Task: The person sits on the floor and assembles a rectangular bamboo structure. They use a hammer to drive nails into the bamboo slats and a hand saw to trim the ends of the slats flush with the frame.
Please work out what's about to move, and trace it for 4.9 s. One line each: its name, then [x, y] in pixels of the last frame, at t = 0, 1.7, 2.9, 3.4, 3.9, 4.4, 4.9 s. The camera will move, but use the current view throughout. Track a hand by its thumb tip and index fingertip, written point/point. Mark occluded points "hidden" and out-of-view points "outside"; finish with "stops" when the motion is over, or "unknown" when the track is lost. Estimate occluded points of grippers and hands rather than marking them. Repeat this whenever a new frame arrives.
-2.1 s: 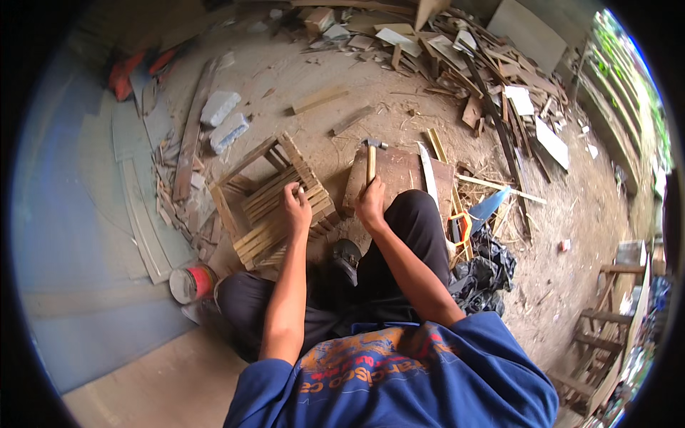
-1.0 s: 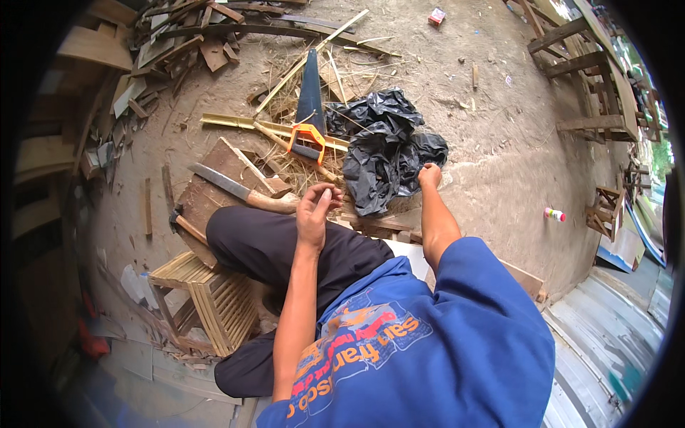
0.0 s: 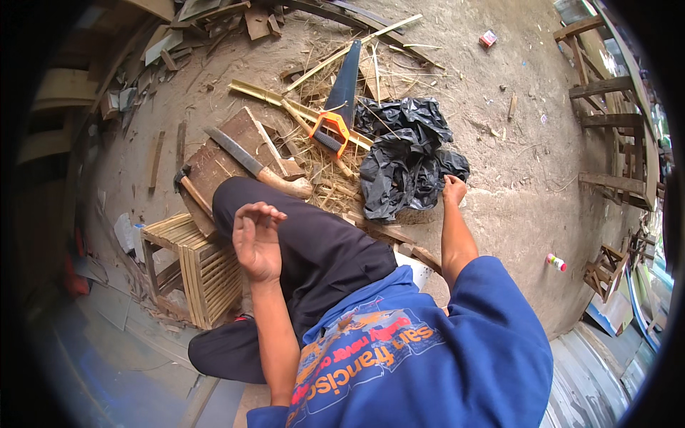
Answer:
left hand: [244, 222]/[255, 205] [204, 295]/[207, 297] [197, 258]/[199, 257] [200, 253]/[205, 253] [195, 261]/[194, 259] [207, 274]/[201, 270] [210, 271]/[203, 270]
right hand: [445, 176]/[448, 176] [249, 277]/[253, 275] [220, 268]/[214, 264] [205, 270]/[203, 266] [207, 272]/[205, 268] [206, 271]/[204, 267] [207, 272]/[203, 273]

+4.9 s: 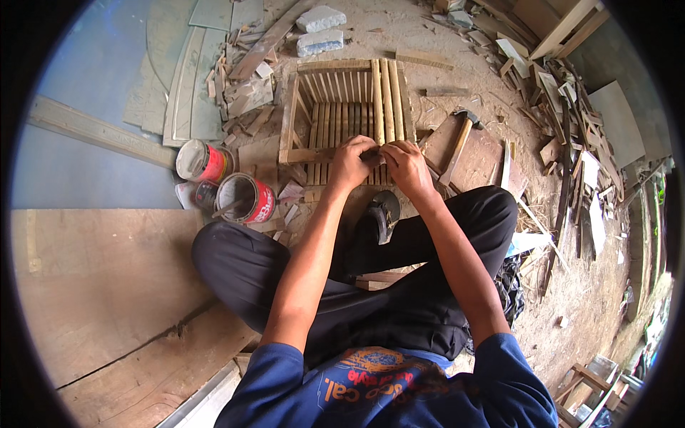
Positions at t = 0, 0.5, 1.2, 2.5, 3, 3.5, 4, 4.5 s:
wooden-handled claw hammer: [461, 141] [461, 141] [463, 137] [399, 169] [403, 159] [404, 155] [398, 169] [402, 158]
right hand: [387, 155]/[384, 150] [433, 143]/[439, 136] [442, 155]/[458, 155] [406, 210]/[409, 206] [411, 205]/[414, 199] [411, 205]/[414, 198] [408, 211]/[410, 207] [406, 209]/[411, 201]

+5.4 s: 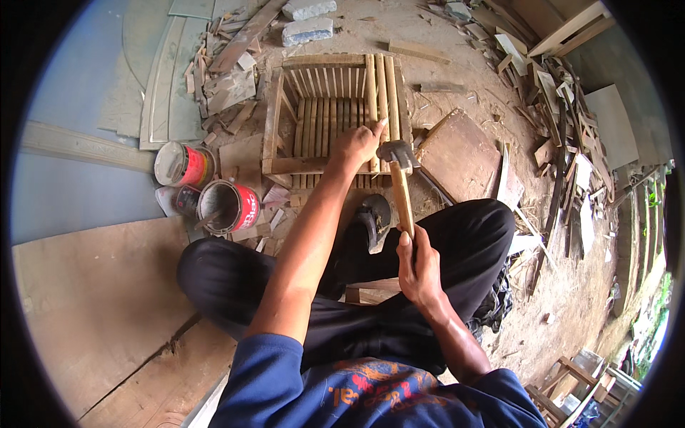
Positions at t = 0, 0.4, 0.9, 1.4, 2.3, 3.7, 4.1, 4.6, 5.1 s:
wooden-handled claw hammer: [400, 190] [414, 184] [415, 188] [456, 189] [436, 151] [470, 164] stops
thin bamboo slat: hidden hidden hidden hidden hidden [518, 233] [518, 233] [502, 220] [559, 197]
left hand: [384, 124]/[371, 144] [387, 126]/[373, 152] [380, 133]/[376, 124] [371, 110]/[363, 143] [373, 118]/[364, 130] [518, 185]/[516, 187] [537, 221]/[534, 221] [530, 213]/[527, 214] [519, 180]/[520, 185]
right hand: [404, 237]/[405, 226] [413, 235]/[418, 222] [410, 244]/[411, 228] [427, 244]/[422, 229] [429, 187]/[436, 193] [532, 254]/[527, 249] [498, 244]/[496, 246] [478, 221]/[479, 222] [531, 194]/[532, 192]

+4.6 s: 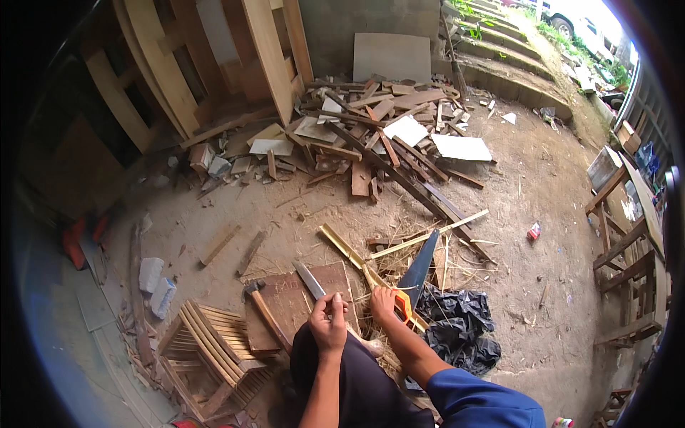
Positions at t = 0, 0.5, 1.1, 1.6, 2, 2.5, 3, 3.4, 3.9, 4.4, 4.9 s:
large wooden-handled knife: [320, 294] [320, 294] [320, 294] [320, 294] [324, 300] [382, 282] [276, 324] [277, 332] [292, 331] [307, 317] [321, 321]
thin bamboo slat: [374, 285] [344, 248] [268, 327] [252, 310] [261, 311] [262, 315] [269, 326] [271, 330] [265, 327] [264, 327] [260, 323]
left hand: [337, 296]/[341, 296] [291, 301]/[299, 299] [263, 298]/[262, 278] [226, 290]/[226, 281] [231, 273]/[227, 258] [229, 269]/[226, 249] [232, 296]/[231, 278] [229, 330]/[226, 313] [219, 331]/[215, 312] [218, 326]/[216, 309] [211, 318]/[211, 300]
right hand: [376, 295]/[378, 292] [350, 256]/[351, 252] [308, 308]/[304, 304] [348, 312]/[359, 302] [351, 319]/[358, 317] [379, 284]/[389, 296] [305, 360]/[309, 348] [308, 366]/[313, 356] [312, 359]/[316, 351] [331, 346]/[333, 339] [347, 347]/[349, 340]

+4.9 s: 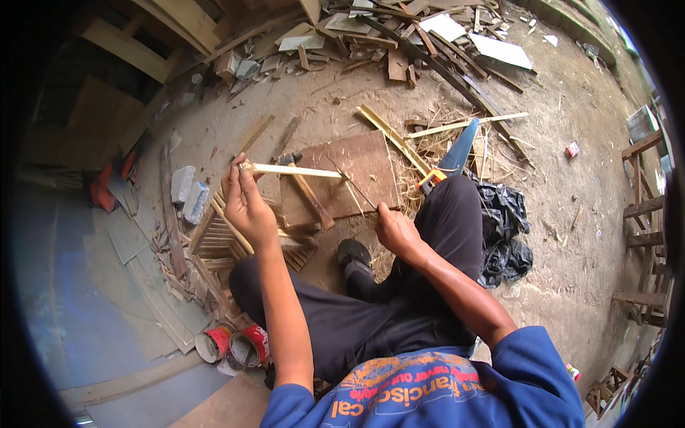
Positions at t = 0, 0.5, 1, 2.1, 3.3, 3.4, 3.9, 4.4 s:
slatted bamboo crate: [241, 238] [241, 238] [241, 238] [234, 250] [230, 254] stops
large wooden-handled knife: [359, 189] [365, 185] [368, 173] stops
thin bamboo slat: [294, 170] [268, 198] [227, 260] [277, 210] [228, 238] stops
left hand: [242, 171]/[242, 154] [195, 195]/[193, 175] [154, 257]/[155, 244] [233, 266]/[242, 277] [223, 238]/[228, 233] [225, 232]/[229, 229] [222, 234]/[227, 232] [220, 236]/[224, 235]
right hand: [384, 220]/[387, 212] [384, 215]/[390, 205] [312, 253]/[305, 225] [336, 242]/[332, 245] [259, 231]/[266, 237] [260, 227]/[267, 232] [260, 226]/[267, 231] [264, 216]/[272, 227]

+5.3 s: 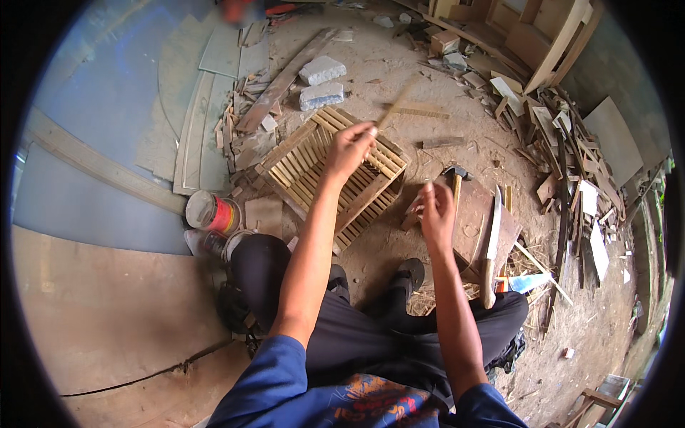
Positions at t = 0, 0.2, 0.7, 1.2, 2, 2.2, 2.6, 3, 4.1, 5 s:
thin bamboo slat: [382, 122] [343, 172] [354, 156] [351, 155] stops
left hand: [375, 136]/[377, 130] [401, 173]/[399, 168] [328, 141]/[327, 142] [340, 145]/[341, 145] [336, 147]/[338, 146] [336, 146]/[339, 145] [336, 145]/[337, 145] [336, 145]/[337, 145] [335, 144]/[337, 146] [339, 144]/[343, 147]
right hand: [429, 187]/[426, 185] [455, 180]/[447, 178] [407, 194]/[402, 193] [395, 189]/[389, 190] [388, 190]/[384, 195] [389, 190]/[385, 195] stops

